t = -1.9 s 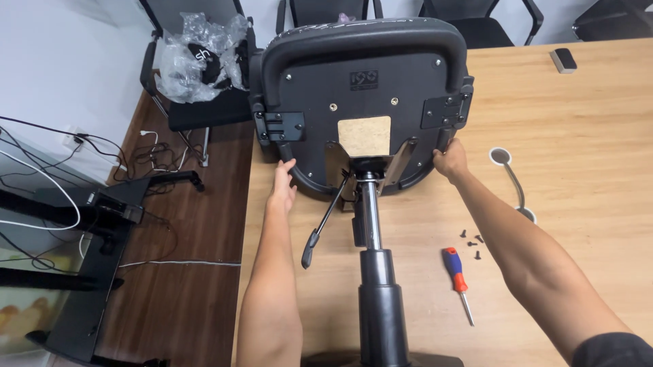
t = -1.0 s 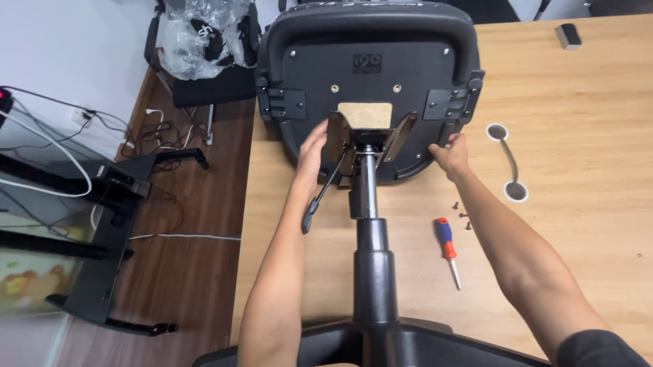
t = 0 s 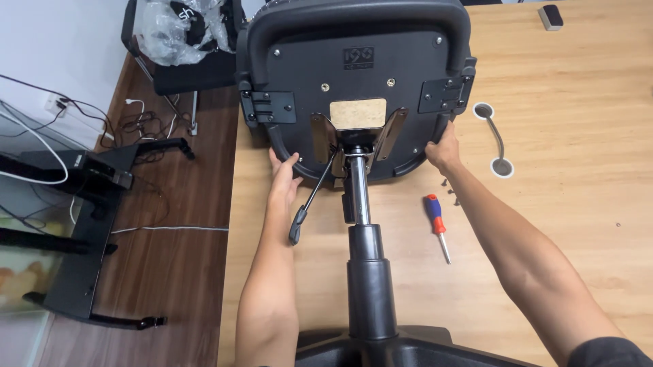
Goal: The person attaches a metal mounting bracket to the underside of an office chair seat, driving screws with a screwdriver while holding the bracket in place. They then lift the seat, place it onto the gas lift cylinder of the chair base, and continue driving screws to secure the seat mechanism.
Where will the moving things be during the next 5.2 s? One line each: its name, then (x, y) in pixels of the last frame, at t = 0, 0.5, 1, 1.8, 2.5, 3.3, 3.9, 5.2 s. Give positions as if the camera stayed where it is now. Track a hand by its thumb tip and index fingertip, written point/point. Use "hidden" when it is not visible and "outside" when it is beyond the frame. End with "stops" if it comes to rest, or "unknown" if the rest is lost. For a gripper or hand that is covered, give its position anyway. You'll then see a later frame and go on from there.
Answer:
black office chair seat: (357, 82) (352, 91) (355, 95) (346, 97) (346, 97) (346, 97) (346, 97) (370, 93)
chair base with gas lift and metal bracket: (367, 260) (367, 260) (367, 260) (351, 270) (346, 283) (346, 279) (334, 277) (390, 273)
blue and orange screwdriver: (438, 223) (438, 223) (438, 223) (438, 223) (438, 223) (438, 223) (425, 205) (433, 201)
left hand: (297, 155)/(273, 144) (290, 155)/(269, 155) (297, 156)/(272, 158) (332, 136)/(313, 116) (341, 141)/(318, 130) (342, 144)/(320, 131) (342, 141)/(322, 134) (379, 122)/(365, 114)
right hand: (431, 143)/(444, 117) (427, 151)/(437, 126) (420, 147)/(438, 133) (382, 134)/(373, 136) (393, 138)/(382, 142) (398, 142)/(386, 148) (415, 232)/(422, 230) (439, 56)/(453, 18)

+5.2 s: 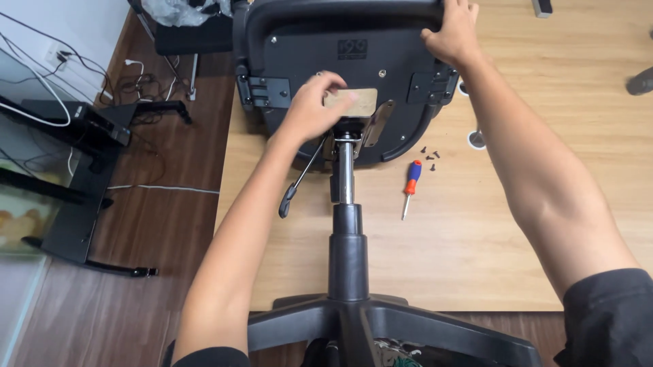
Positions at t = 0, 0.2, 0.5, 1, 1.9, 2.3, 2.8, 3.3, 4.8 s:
black office chair seat: (352, 67) (345, 69) (329, 66) (328, 64) (328, 64) (328, 64) (328, 64) (328, 64) (316, 65)
chair base with gas lift and metal bracket: (348, 240) (340, 238) (318, 240) (320, 237) (318, 239) (320, 239) (320, 237) (311, 222) (311, 222)
bunch of small black screws: (431, 157) (431, 157) (431, 157) (411, 144) (382, 178) (363, 199) (360, 188) stops
single small black screw: hidden hidden hidden hidden hidden hidden (367, 185) (354, 66) hidden
left hand: (353, 97)/(342, 87) (342, 132)/(329, 112) (315, 133)/(298, 117) (318, 130)/(300, 111) (316, 130)/(301, 111) (318, 129)/(302, 111) (319, 127)/(305, 108) (358, 80)/(357, 60) (342, 102)/(337, 97)
right hand: (425, 33)/outside (419, 38)/outside (417, 41)/(428, 18) (414, 157)/(407, 140) (373, 193)/(373, 188) (364, 206)/(363, 202) (370, 186)/(366, 185) (361, 63)/(367, 60) (349, 38)/outside

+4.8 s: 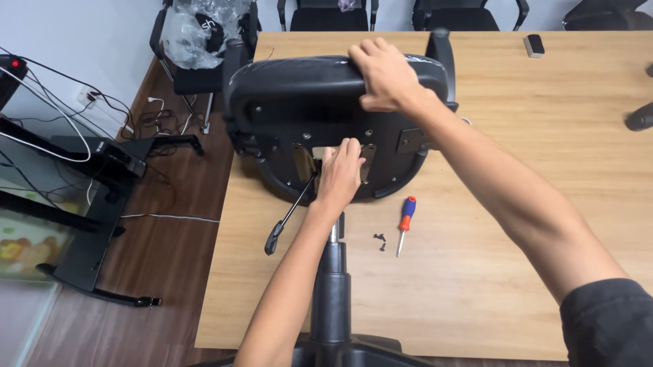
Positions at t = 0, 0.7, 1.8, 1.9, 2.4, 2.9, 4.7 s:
black office chair seat: (337, 120) (343, 124) (349, 113) (347, 112) (342, 115) stops
single small black screw: hidden hidden (340, 129) (344, 127) (363, 145) (370, 149) (372, 158)
left hand: (363, 157)/(358, 153) (356, 155)/(353, 154) (344, 129)/(355, 131) (344, 126)/(354, 126) (363, 144)/(360, 141) (370, 152)/(363, 147) (371, 162)/(369, 154)
right hand: (368, 97)/(357, 58) (378, 106)/(361, 61) (376, 79)/(368, 39) (371, 79)/(365, 39) (362, 166)/(363, 147) (373, 159)/(375, 151) (407, 90)/(414, 74)

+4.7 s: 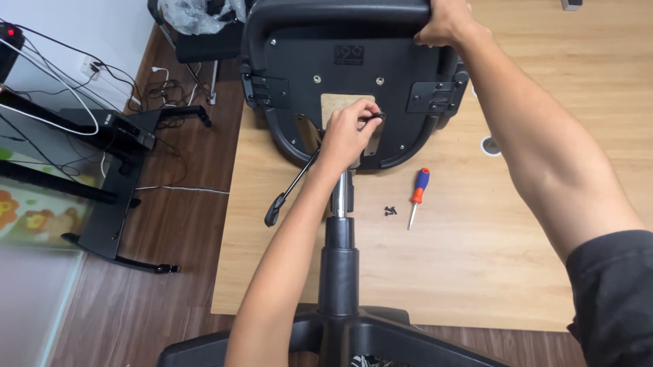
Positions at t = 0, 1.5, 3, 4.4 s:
blue and orange screwdriver: (417, 195) (417, 195) (426, 188) (428, 153)
single small black screw: (380, 115) (385, 99) stops
left hand: (379, 119)/(377, 110) (335, 67)/(345, 12) (344, 74)/(363, 9) (351, 66)/outside
right hand: (419, 41)/(427, 23) (458, 65)/(464, 36) (435, 183)/(431, 173) (422, 181)/(412, 169)

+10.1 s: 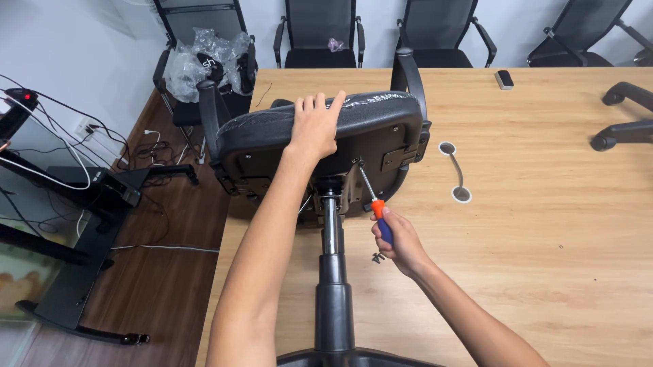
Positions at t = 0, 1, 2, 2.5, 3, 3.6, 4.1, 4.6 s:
black office chair seat: (324, 151) (321, 145) (317, 136) stops
blue and orange screwdriver: (377, 208) (380, 208) (381, 208) (381, 205) (381, 205) (379, 206) (357, 205) (360, 207)
left hand: (325, 139)/(341, 91) (353, 144)/(338, 82) (322, 108)/(330, 69) (349, 116)/(351, 103) (361, 162)/(363, 157) (363, 162)/(366, 157) (327, 115)/(335, 111) (309, 107)/(310, 74)
right hand: (386, 209)/(375, 220) (389, 209)/(376, 219) (386, 210)/(378, 221) (385, 209)/(378, 219) (387, 208)/(377, 218) (388, 206)/(374, 216) (358, 204)/(348, 211) (360, 206)/(351, 215)

